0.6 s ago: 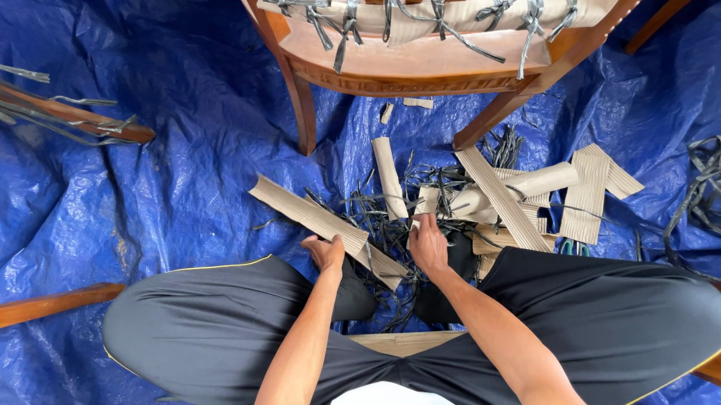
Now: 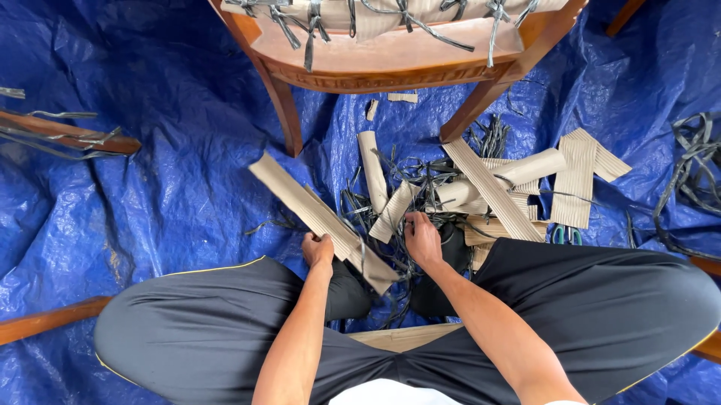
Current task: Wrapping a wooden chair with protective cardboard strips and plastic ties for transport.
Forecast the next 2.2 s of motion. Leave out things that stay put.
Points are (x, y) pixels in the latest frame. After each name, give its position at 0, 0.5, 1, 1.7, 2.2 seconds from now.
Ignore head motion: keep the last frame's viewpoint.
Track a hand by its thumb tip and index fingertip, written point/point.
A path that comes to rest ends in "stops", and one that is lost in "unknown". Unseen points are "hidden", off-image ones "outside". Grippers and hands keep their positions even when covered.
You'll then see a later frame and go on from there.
long corrugated cardboard strip: (302, 207) (292, 188) (291, 185) (303, 195) (323, 205)
second long folded cardboard strip: (356, 245) (350, 236) (338, 225) (347, 225) (351, 212)
left hand: (328, 234)/(321, 231) (317, 219)/(311, 211) (314, 216)/(309, 208) (324, 225)/(318, 216) (321, 206)/(304, 203)
right hand: (410, 223)/(411, 216) (437, 210)/(443, 200) (369, 246)/(373, 240) (369, 247)/(372, 242) (417, 195)/(416, 190)

